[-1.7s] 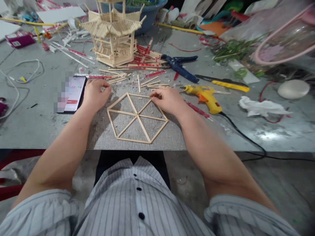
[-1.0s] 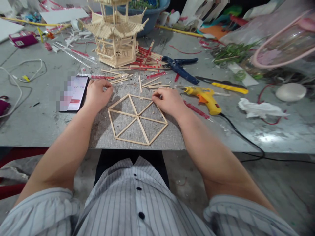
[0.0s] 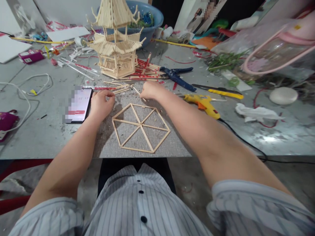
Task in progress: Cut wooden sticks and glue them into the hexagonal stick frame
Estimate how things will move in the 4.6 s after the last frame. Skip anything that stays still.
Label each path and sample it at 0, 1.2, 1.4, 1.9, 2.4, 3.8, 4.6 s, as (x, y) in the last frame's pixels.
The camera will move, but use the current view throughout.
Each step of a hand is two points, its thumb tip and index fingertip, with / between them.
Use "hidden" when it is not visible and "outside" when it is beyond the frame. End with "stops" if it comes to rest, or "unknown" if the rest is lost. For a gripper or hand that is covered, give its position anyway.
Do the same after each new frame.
short wooden stick: (138, 92) (140, 124) (134, 127) (120, 136) (120, 133) stops
left hand: (112, 98)/(115, 98) (133, 118)/(135, 119) (126, 113)/(127, 115) (119, 136)/(122, 136) (121, 132)/(120, 131) (115, 131)/(120, 133) (115, 132)/(120, 130)
right hand: (141, 97)/(141, 96) (139, 119)/(138, 120) (142, 117)/(139, 112) (144, 118)/(140, 117) (145, 118)/(143, 118) (146, 116)/(146, 118) (146, 116)/(146, 118)

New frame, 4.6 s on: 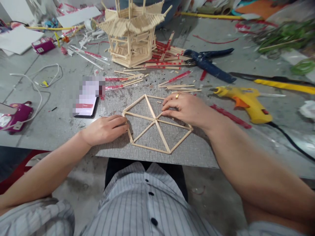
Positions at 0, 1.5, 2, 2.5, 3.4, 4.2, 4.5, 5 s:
yellow hot glue gun: (244, 99) (244, 99) (244, 99) (245, 97) (248, 94) (245, 83) (277, 50) (170, 96)
short wooden stick: (128, 129) (128, 129) (131, 127) (130, 132) (130, 131) (128, 131) (129, 132) (133, 136)
left hand: (123, 130)/(129, 128) (121, 127)/(129, 127) (126, 126)/(131, 125) (125, 129)/(130, 127) (125, 128)/(129, 126) (121, 127)/(128, 125) (122, 128)/(129, 126) (128, 134)/(131, 132)
right hand: (161, 112)/(161, 114) (161, 111)/(160, 113) (161, 107)/(158, 106) (197, 90)/(197, 89) (220, 91)/(234, 97) (225, 97)/(233, 94) (231, 79)/(239, 70) (157, 114)/(156, 108)

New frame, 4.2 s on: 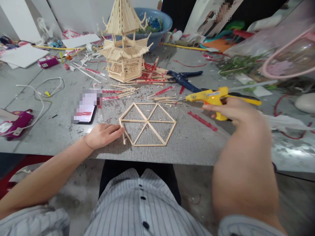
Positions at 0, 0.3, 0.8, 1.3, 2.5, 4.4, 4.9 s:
yellow hot glue gun: (211, 98) (219, 77) (153, 106) (145, 116) (142, 120) (147, 113) (152, 113)
left hand: (117, 131)/(123, 130) (118, 132)/(124, 130) (123, 137)/(126, 136) (124, 136)/(125, 135) (125, 137)/(125, 135) (124, 137)/(125, 136) (124, 135)/(126, 134)
right hand: (200, 107)/(205, 106) (199, 95)/(203, 88) (146, 120)/(146, 115) (141, 124)/(143, 124) (139, 127)/(139, 122) (143, 121)/(147, 122) unknown

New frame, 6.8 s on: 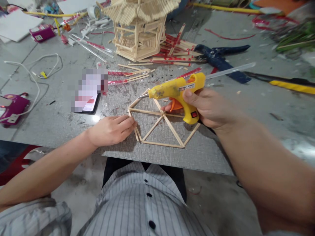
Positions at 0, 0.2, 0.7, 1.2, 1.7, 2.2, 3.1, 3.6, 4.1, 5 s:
yellow hot glue gun: (181, 90) (181, 89) (178, 90) (178, 91) (177, 91) stops
left hand: (132, 128)/(133, 127) (132, 128)/(132, 127) (132, 125)/(134, 122) (131, 125)/(135, 122) (131, 125)/(134, 122) (130, 124)/(134, 122) (129, 126)/(133, 124) (128, 124)/(133, 122) (128, 123)/(133, 122) (127, 123)/(136, 120)
right hand: (178, 92)/(167, 98) (178, 91)/(168, 97) (174, 93)/(167, 97) (177, 95)/(169, 100) (173, 94)/(166, 102) (174, 94)/(166, 102) (172, 94)/(165, 102) (170, 93)/(166, 102) (168, 93)/(165, 102) (167, 93)/(168, 102)

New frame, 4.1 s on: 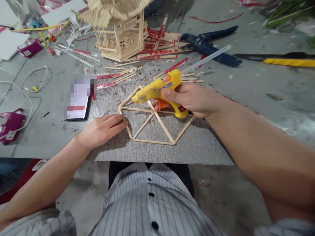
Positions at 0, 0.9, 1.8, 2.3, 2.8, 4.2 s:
yellow hot glue gun: (160, 88) (161, 89) (161, 90) (194, 78) hidden (165, 130)
left hand: (119, 126)/(126, 124) (119, 126)/(128, 122) (121, 127)/(128, 122) (122, 128)/(130, 123) (123, 130)/(131, 125) (123, 129)/(132, 126)
right hand: (153, 91)/(153, 100) (153, 92)/(155, 100) (154, 92)/(155, 101) (185, 90)/(174, 91) unknown

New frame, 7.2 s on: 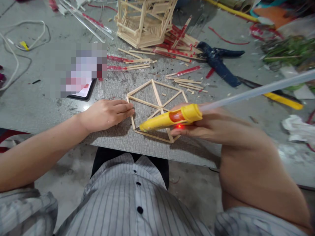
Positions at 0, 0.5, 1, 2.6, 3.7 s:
left hand: (124, 117)/(133, 115) (126, 117)/(134, 115) (125, 116)/(134, 115) (122, 109)/(129, 110) (123, 113)/(129, 113)

